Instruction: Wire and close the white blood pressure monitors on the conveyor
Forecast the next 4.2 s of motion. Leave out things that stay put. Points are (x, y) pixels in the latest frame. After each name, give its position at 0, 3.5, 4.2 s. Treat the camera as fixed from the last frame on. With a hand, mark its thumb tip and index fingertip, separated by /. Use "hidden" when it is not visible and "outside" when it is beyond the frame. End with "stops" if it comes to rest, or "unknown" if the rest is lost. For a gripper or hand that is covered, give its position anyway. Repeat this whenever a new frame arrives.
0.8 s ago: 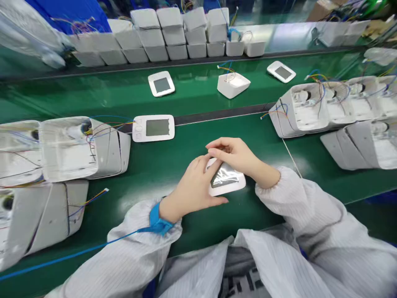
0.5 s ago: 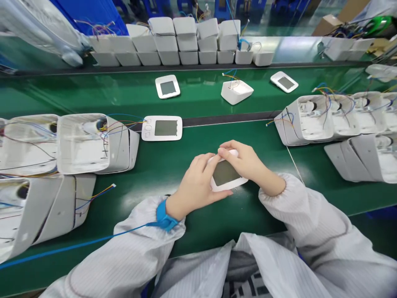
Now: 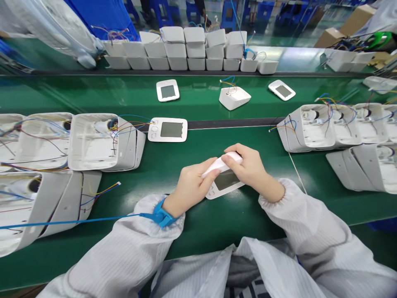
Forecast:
white blood pressure monitor: (224, 175) (93, 76) (93, 76)
long white display panel: (167, 90) (143, 99) (174, 128)
white monitor base with wires: (234, 98) (234, 98) (149, 94)
left hand: (217, 170)/(222, 161) (224, 179)/(222, 173) (222, 175)/(223, 172)
right hand: (222, 156)/(225, 155) (139, 88)/(133, 83) (157, 102)/(159, 100)

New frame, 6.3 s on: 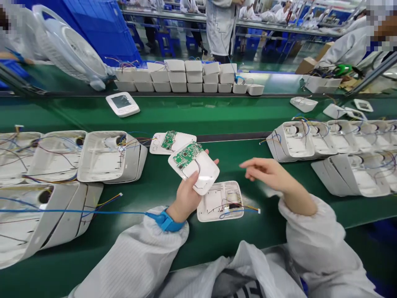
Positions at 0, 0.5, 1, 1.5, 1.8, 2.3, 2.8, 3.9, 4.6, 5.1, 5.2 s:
white display cover with circuit board: (194, 166) (194, 171) (194, 171) (203, 169) (205, 170) (205, 169) (206, 169) (213, 167) (192, 170) (197, 170) (198, 169)
left hand: (197, 169)/(205, 153) (197, 180)/(206, 164) (203, 186)/(207, 173) (210, 188)/(216, 176) (211, 192)/(217, 179) (212, 189)/(218, 178) (212, 190)/(218, 178) (221, 197)/(213, 158) (204, 199)/(206, 163) stops
right hand: (246, 173)/(239, 170) (223, 170)/(225, 171) (216, 172)/(214, 163) (215, 175)/(221, 179) (214, 175)/(219, 180) (215, 173)/(220, 179) (215, 172)/(219, 163) (211, 185)/(210, 190) (215, 181)/(215, 178) (210, 178)/(210, 178) (210, 177)/(209, 178)

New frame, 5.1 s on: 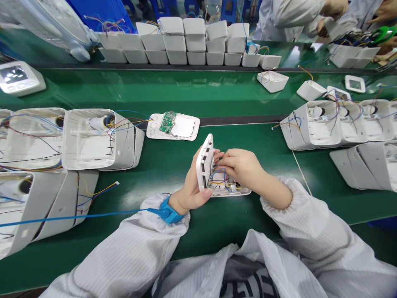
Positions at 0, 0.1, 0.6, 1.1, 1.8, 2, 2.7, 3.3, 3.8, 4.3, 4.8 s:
white monitor base with wires: (229, 183) (229, 183) (229, 183) (229, 183) (229, 183) (229, 183) (229, 183) (225, 167) (224, 167) (226, 167) (219, 159)
white display cover with circuit board: (205, 164) (206, 163) (214, 161) (212, 159) (217, 161) (219, 162) (237, 176) (227, 173) (225, 174) (226, 175) (219, 168)
left hand: (211, 194)/(213, 152) (211, 194)/(213, 152) (216, 186)/(221, 152) (214, 183)/(219, 151) (219, 188)/(218, 151) (223, 189)/(217, 148) (227, 202)/(237, 164) (224, 173)/(219, 150) (218, 166)/(222, 159) (220, 168)/(224, 161) (212, 160)/(216, 152)
right hand: (215, 167)/(215, 166) (216, 166)/(215, 166) (221, 165)/(218, 167) (219, 162)/(218, 165) (228, 175)/(223, 178) (224, 171)/(223, 174) (239, 144)/(232, 143) (224, 154)/(224, 144) (227, 150)/(225, 147) (227, 150)/(226, 152) (229, 149)/(224, 142)

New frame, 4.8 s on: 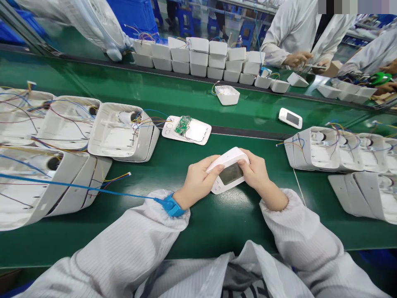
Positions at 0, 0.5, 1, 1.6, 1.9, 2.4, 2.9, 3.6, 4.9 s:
white monitor base with wires: (229, 166) (225, 155) (221, 151) (211, 104) stops
white display cover with circuit board: (229, 173) (226, 166) (223, 164) (212, 100) stops
white monitor base with wires: (227, 94) (227, 94) (227, 94) (227, 94) (166, 77) (220, 145) (238, 173) (234, 197) (234, 197)
white display cover with circuit board: (290, 118) (290, 118) (290, 118) (290, 118) (290, 118) (290, 118) (257, 112) (246, 122) (210, 177)
left hand: (222, 165)/(225, 159) (226, 169)/(210, 139) (223, 161)/(211, 140) (225, 166)/(226, 163) (224, 168)/(226, 166) (204, 150)/(203, 137) (221, 170)/(229, 170) (223, 164)/(222, 150) (225, 186)/(233, 174)
right hand: (239, 158)/(233, 151) (233, 168)/(233, 153) (231, 161)/(230, 150) (212, 104)/(215, 90) (201, 95)/(205, 95) (243, 155)/(244, 158) (253, 124)/(253, 121) (261, 132)/(261, 125) (237, 173)/(239, 159)

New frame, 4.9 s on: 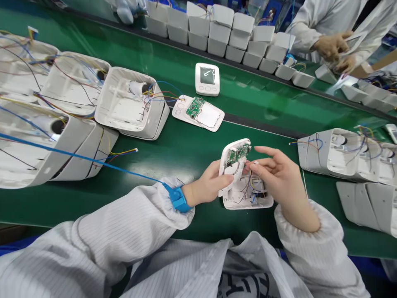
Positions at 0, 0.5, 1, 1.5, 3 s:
left hand: (237, 177)/(245, 166) (238, 178)/(246, 164) (238, 180)/(245, 165) (239, 179)/(249, 164) (241, 184)/(239, 188)
right hand: (250, 165)/(253, 151) (248, 175)/(248, 166) (249, 166)/(253, 164) (253, 175)/(251, 175) (244, 170)/(247, 177)

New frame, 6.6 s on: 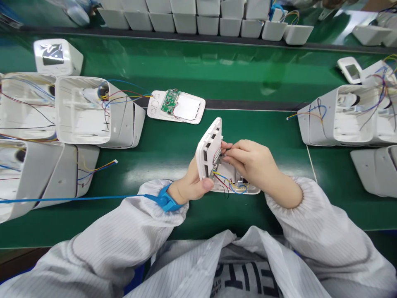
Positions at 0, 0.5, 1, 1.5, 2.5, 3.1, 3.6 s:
white monitor base with wires: (234, 178) (234, 178) (234, 178) (234, 178) (238, 185) (246, 186) (233, 160)
white display cover with circuit board: (210, 150) (215, 151) (216, 152) (219, 152) (240, 172) (246, 179) (234, 168)
left hand: (211, 185)/(223, 146) (215, 182)/(227, 142) (215, 181)/(226, 143) (221, 184)/(226, 140) (232, 190)/(248, 152) (244, 204)/(245, 159) (232, 172)/(231, 145)
right hand: (225, 157)/(226, 158) (227, 157)/(225, 160) (224, 157)/(228, 158) (232, 180)/(235, 186) (238, 161)/(235, 162) (229, 150)/(226, 145) (235, 147)/(233, 138)

